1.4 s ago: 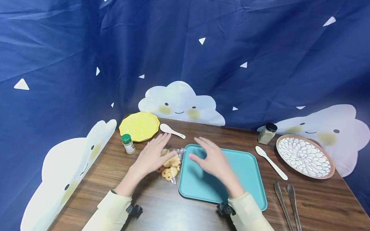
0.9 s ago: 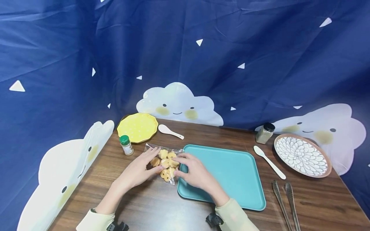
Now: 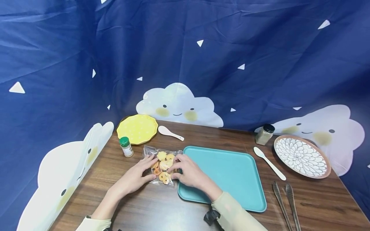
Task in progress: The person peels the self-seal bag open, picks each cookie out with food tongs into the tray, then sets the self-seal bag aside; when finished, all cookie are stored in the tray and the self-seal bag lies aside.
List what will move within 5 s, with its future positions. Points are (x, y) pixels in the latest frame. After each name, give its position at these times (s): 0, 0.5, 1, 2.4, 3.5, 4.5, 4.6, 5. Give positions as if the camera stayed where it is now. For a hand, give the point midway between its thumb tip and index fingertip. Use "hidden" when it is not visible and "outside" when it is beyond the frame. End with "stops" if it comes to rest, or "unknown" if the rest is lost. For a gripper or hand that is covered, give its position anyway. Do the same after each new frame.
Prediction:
right hand: (173, 175) (174, 175) (174, 174) (179, 161) (180, 170) (180, 170) (180, 170) (186, 161)

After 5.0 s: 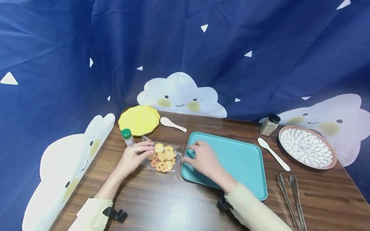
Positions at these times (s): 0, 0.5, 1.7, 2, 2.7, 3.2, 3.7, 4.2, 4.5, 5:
metal food tongs: (292, 201) (292, 201) (283, 168) (241, 155) (187, 154) (183, 156) (189, 152) (212, 153) (211, 151) (211, 159)
golden flower-shaped cookie: (169, 155) (169, 155) (169, 155) (169, 155) (169, 155) (169, 156) (174, 154) (197, 155) (197, 153) (196, 162)
right hand: (190, 154) (280, 167) (286, 169) (244, 157) (193, 154) (189, 156) (197, 154) (219, 154) (218, 151) (217, 157)

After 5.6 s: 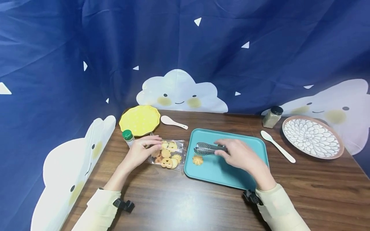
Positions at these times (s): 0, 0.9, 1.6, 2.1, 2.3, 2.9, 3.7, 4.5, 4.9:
metal food tongs: (211, 150) (189, 156) (184, 161) (185, 155) (185, 159) (182, 159) (183, 155) (201, 143) (213, 141)
pale yellow flower-shaped cookie: (176, 158) (176, 158) (176, 158) (176, 158) (176, 158) (176, 158) (172, 155) (184, 145) (199, 142)
right hand: (218, 149) (199, 156) (196, 159) (199, 156) (197, 158) (191, 158) (194, 154) (210, 142) (223, 140)

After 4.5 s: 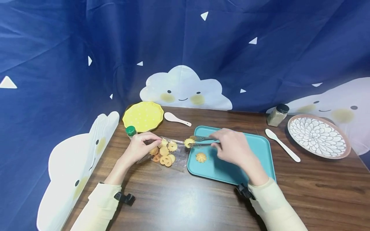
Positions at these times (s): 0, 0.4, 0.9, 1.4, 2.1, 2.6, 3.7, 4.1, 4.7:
metal food tongs: (205, 141) (217, 139) (219, 143) (219, 142) (191, 155) (186, 158) (183, 157) (187, 156) (184, 158)
pale yellow flower-shaped cookie: (189, 143) (203, 141) stops
right hand: (214, 141) (227, 138) (227, 142) (227, 141) (200, 154) (193, 156) (192, 155) (198, 153) (193, 156)

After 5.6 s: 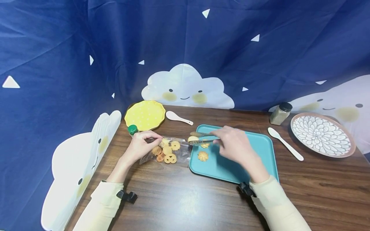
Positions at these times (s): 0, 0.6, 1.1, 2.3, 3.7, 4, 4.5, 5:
metal food tongs: (206, 138) (229, 135) (229, 135) (195, 153) (190, 157) (189, 157) (188, 155) (190, 154)
plain round yellow cookie: (193, 140) (217, 136) stops
right hand: (216, 137) (239, 134) (239, 136) (204, 152) (200, 155) (199, 157) (198, 156) (200, 152)

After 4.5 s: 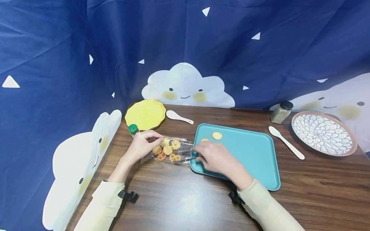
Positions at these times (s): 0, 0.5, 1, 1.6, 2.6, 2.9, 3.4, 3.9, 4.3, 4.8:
metal food tongs: (188, 155) (190, 153) (217, 140) (235, 142) (213, 147) (197, 150) (190, 147) (186, 145) stops
pretzel-shaped cookie: (175, 158) (177, 157) (202, 143) (219, 146) (218, 148) hidden hidden hidden hidden hidden
right hand: (199, 155) (200, 151) (226, 139) (245, 141) (221, 144) (206, 150) (200, 147) (197, 145) (197, 146) (202, 146)

